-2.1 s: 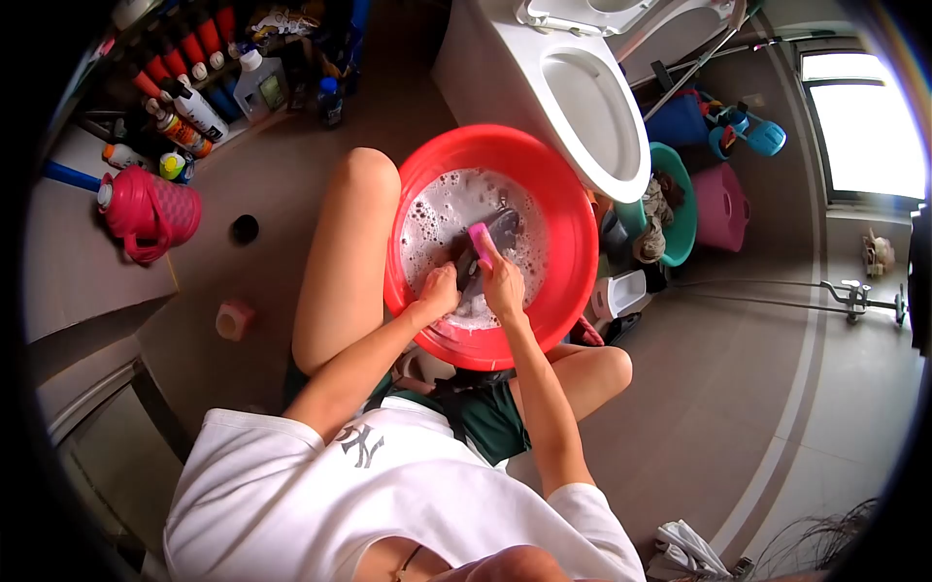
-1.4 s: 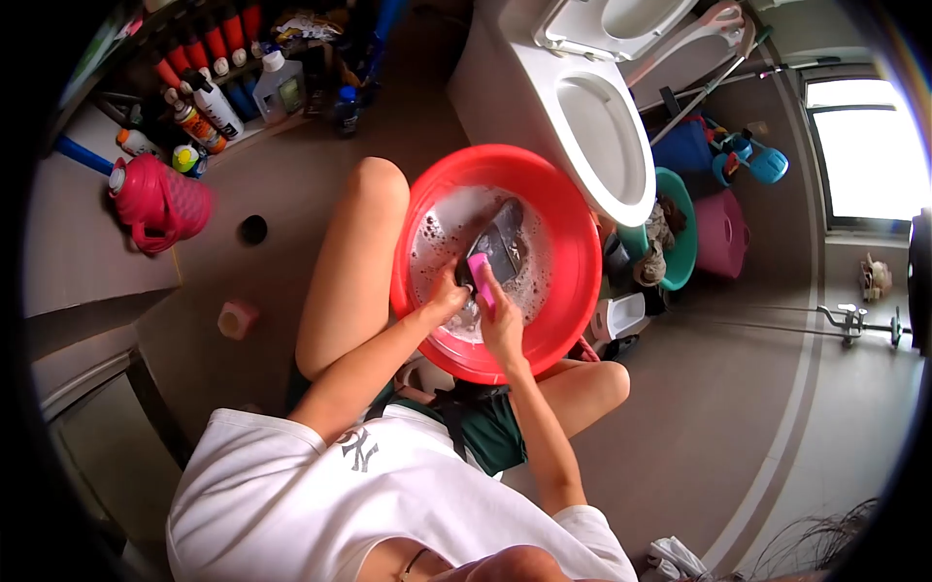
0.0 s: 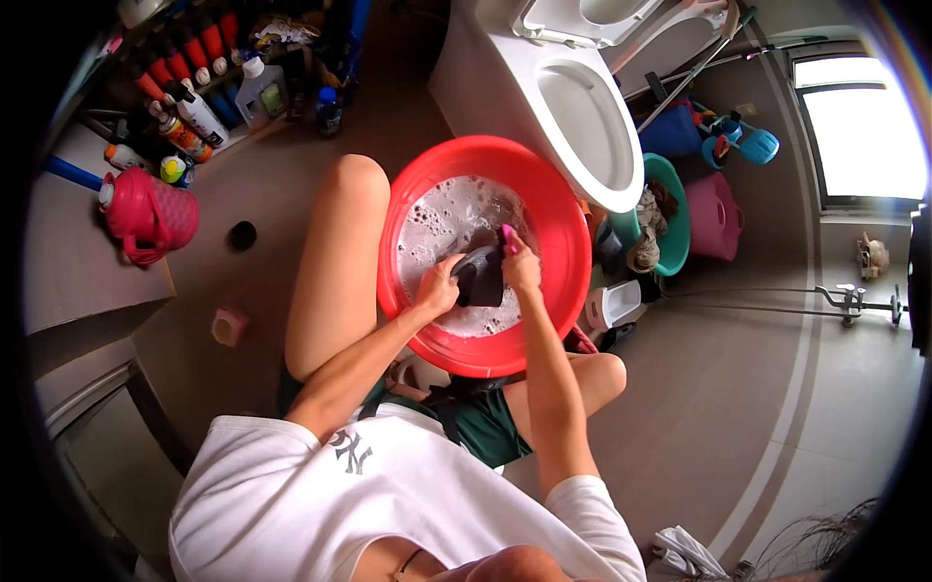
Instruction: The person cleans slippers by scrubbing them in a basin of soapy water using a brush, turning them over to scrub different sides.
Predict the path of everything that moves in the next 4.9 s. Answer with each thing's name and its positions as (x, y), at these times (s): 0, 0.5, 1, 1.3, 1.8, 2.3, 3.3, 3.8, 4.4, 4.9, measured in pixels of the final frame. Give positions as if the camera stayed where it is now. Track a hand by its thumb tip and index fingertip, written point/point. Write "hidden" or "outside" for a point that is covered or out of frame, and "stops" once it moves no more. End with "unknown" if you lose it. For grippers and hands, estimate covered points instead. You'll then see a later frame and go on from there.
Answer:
pink scrub brush: (510, 242) (513, 273) (512, 273) (522, 331) (507, 277) (522, 219) (534, 273) (513, 280) (495, 269) (490, 262)
dark gray slipper: (479, 275) (488, 268) (484, 271) (486, 273) (480, 268) (486, 267) (490, 265) (502, 243) (485, 257) (480, 278)
left hand: (453, 279)/(464, 255) (480, 228)/(472, 208) (479, 245)/(466, 235) (478, 245)/(468, 232) (477, 247)/(471, 233) (477, 245)/(473, 240) (478, 285)/(461, 279) (493, 282)/(491, 277) (462, 233)/(500, 248) (467, 258)/(497, 276)
right hand: (507, 246)/(511, 229) (511, 287)/(517, 256) (510, 285)/(519, 258) (526, 340)/(527, 316) (507, 290)/(514, 263) (456, 208)/(459, 198) (529, 286)/(535, 274) (507, 315)/(520, 284) (515, 313)/(514, 286) (497, 289)/(497, 271)

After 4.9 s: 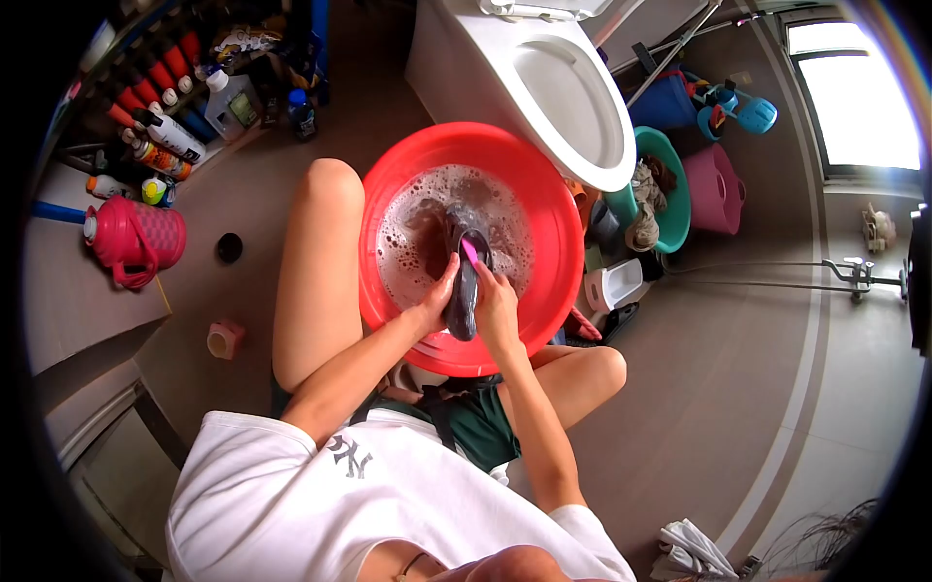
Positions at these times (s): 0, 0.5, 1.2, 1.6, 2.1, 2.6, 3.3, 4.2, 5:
pink scrub brush: (472, 256) (473, 230) (483, 267) (473, 221) (462, 251) (462, 299) (478, 210) (449, 297) (454, 225)
dark gray slipper: (465, 272) (469, 276) (470, 270) (463, 267) (457, 273) (456, 262) (462, 249) (462, 248) (456, 235)
left hand: (448, 253)/(483, 268) (458, 259)/(483, 267) (459, 256)/(481, 271) (458, 249)/(483, 268) (452, 250)/(476, 274) (439, 244)/(470, 268) (442, 249)/(471, 256) (433, 248)/(465, 266) (438, 252)/(457, 253)
right hand: (482, 283)/(480, 265) (482, 280)/(485, 261) (486, 293)/(491, 273) (476, 259)/(477, 245) (482, 281)/(467, 252) (486, 363)/(479, 324) (481, 248)/(486, 235) (470, 359)/(461, 318) (459, 253)/(458, 226)

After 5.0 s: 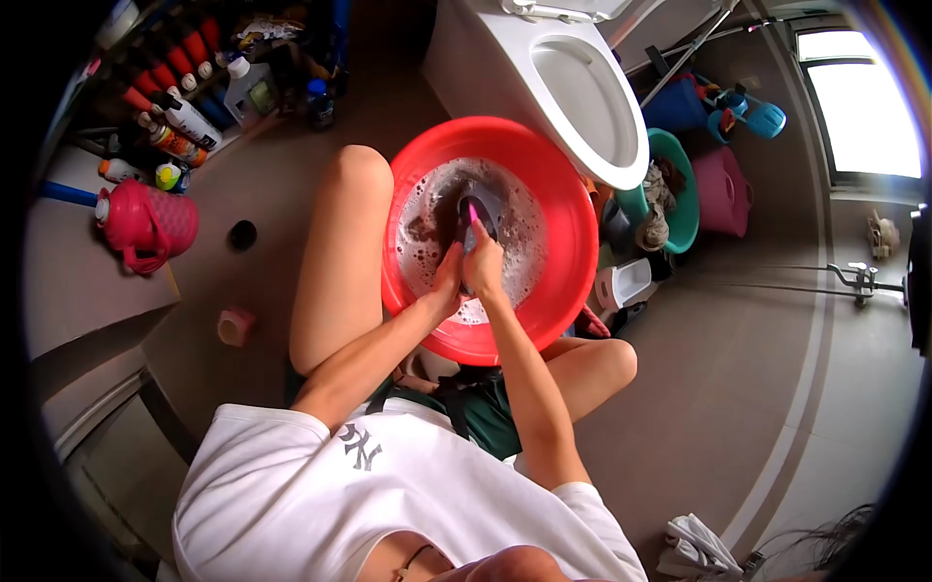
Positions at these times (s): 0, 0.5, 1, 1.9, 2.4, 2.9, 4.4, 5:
pink scrub brush: (473, 218) (482, 216) (520, 284) (511, 245) (495, 217) (506, 207) (473, 215) (474, 230)
dark gray slipper: (475, 228) (482, 228) (489, 210) (475, 219) (472, 223) (475, 233) (484, 234) (485, 235)
left hand: (456, 245)/(475, 246) (461, 243)/(471, 239) (480, 244)/(464, 225) (463, 231)/(444, 229) (465, 242)/(448, 235) (471, 249)/(457, 247) (467, 268)/(465, 237) (439, 228)/(471, 229)
right hand: (477, 246)/(477, 219) (487, 242)/(485, 217) (523, 335)/(526, 301) (506, 260)/(516, 244) (501, 236)/(501, 214) (509, 220)/(510, 201) (477, 231)/(473, 213) (475, 245)/(474, 220)

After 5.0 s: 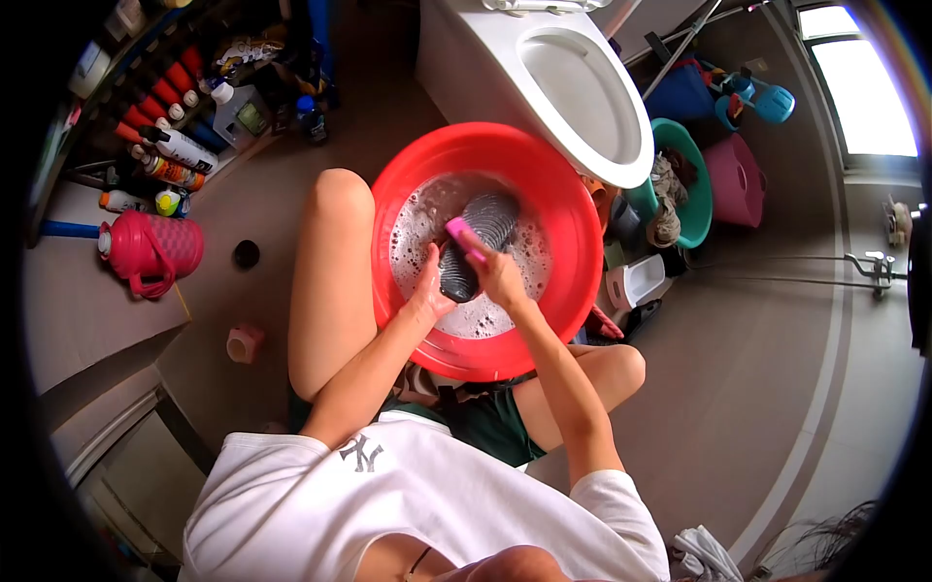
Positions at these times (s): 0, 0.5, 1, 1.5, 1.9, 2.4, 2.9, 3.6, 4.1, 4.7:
pink scrub brush: (467, 242) (458, 298) (504, 227) (495, 204) (513, 247) (585, 217) (663, 258) (684, 249) (697, 309) (579, 387)
dark gray slipper: (479, 246) (475, 239) (472, 243) (467, 249) (485, 239) (432, 209) (492, 196) (626, 211) stops
left hand: (432, 240)/(465, 239) (443, 238)/(478, 250) (446, 243)/(471, 241) (469, 252)/(466, 234) (473, 285)/(481, 257) (471, 279)/(471, 247) (550, 265)/(550, 240) (589, 263)/(594, 239) (460, 292)/(494, 260) (460, 292)/(494, 261)
right hand: (470, 256)/(467, 231) (467, 324)/(460, 294) (507, 242)/(504, 218) (497, 221)/(497, 196) (522, 275)/(523, 244) (587, 237)/(595, 217) (654, 280)/(668, 253) (667, 263)/(694, 247) (684, 314)/(690, 314) (580, 373)/(575, 378)

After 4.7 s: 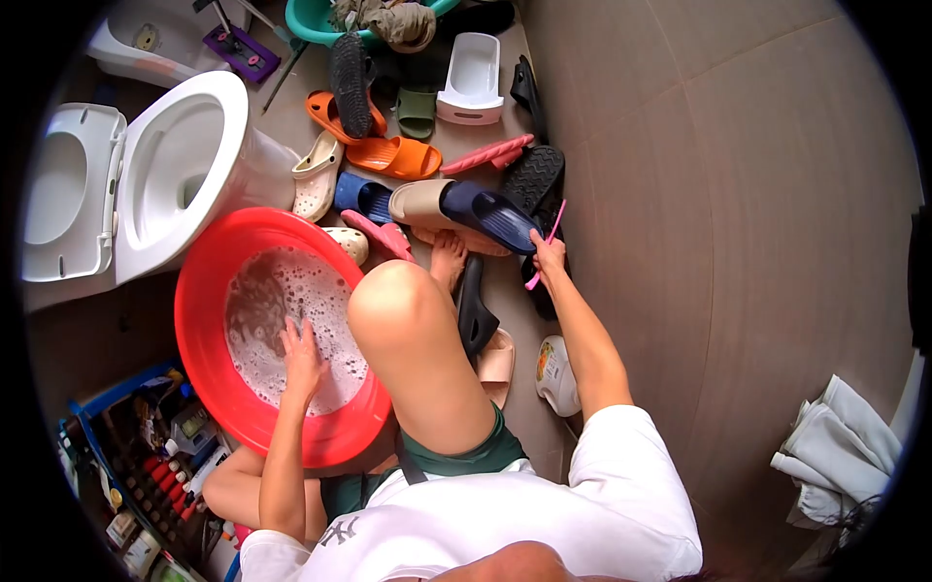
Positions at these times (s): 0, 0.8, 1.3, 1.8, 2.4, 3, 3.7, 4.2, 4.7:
pink scrub brush: (548, 243) (361, 161) (513, 212) (499, 210) (448, 159) (409, 177) (389, 186) (415, 144) (281, 264)
navy slipper: (489, 215) (291, 207) (277, 337) (304, 341) (295, 339) (274, 342) (275, 341) (267, 337) (254, 376)
beige slipper: (425, 205) (425, 205) (425, 205) (431, 195) (342, 199) (283, 281) stops
blue slipper: (364, 198) (364, 198) (364, 198) (364, 198) (364, 198) (364, 198) (368, 202) (374, 139) (240, 266)
left hand: (323, 365)/(303, 320) (274, 230)/(262, 212) (263, 340)/(247, 321) (291, 345)/(277, 327) (282, 349)/(267, 335) (281, 341)/(236, 323) (289, 341)/(257, 326) (291, 341)/(254, 326) (265, 371)/(242, 356)
right hand: (530, 232)/(534, 240) (345, 217)/(359, 196) (502, 209)/(501, 213) (480, 195)/(485, 208) (429, 189)/(434, 199) (411, 198)/(404, 194) (394, 201)/(401, 196) (400, 158)/(413, 153) (258, 288)/(279, 284)

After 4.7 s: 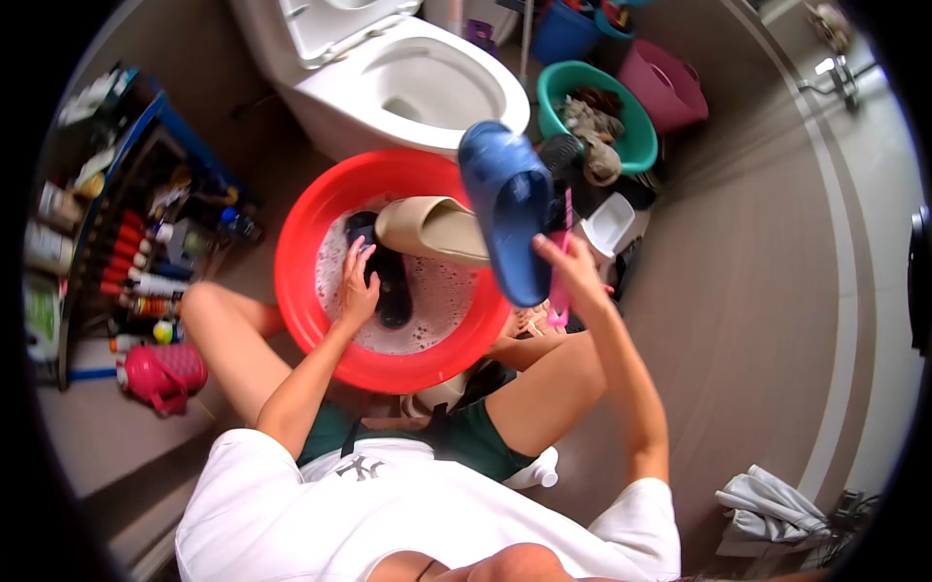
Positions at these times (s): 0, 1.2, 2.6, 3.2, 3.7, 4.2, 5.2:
pink scrub brush: (561, 240) (446, 268) (374, 335) (357, 286) (386, 285) (394, 242) (375, 242)
navy slipper: (380, 269) hidden (213, 290) stops
beige slipper: (434, 230) (403, 264) (399, 279) stops
blue slipper: (508, 211) (347, 275) (318, 210) (294, 202) (368, 248) stops
left hand: (373, 275)/(371, 248) (342, 284)/(323, 262) (311, 219)/(321, 207) (273, 197)/(297, 186) (363, 245)/(391, 243) (367, 246)/(401, 239) (344, 243)/(393, 239)
right hand: (538, 237)/(533, 245) (423, 289)/(434, 290) (389, 346)/(383, 333) (349, 282)/(345, 259) (388, 304)/(389, 267) (394, 251)/(392, 222) (382, 263)/(372, 235)

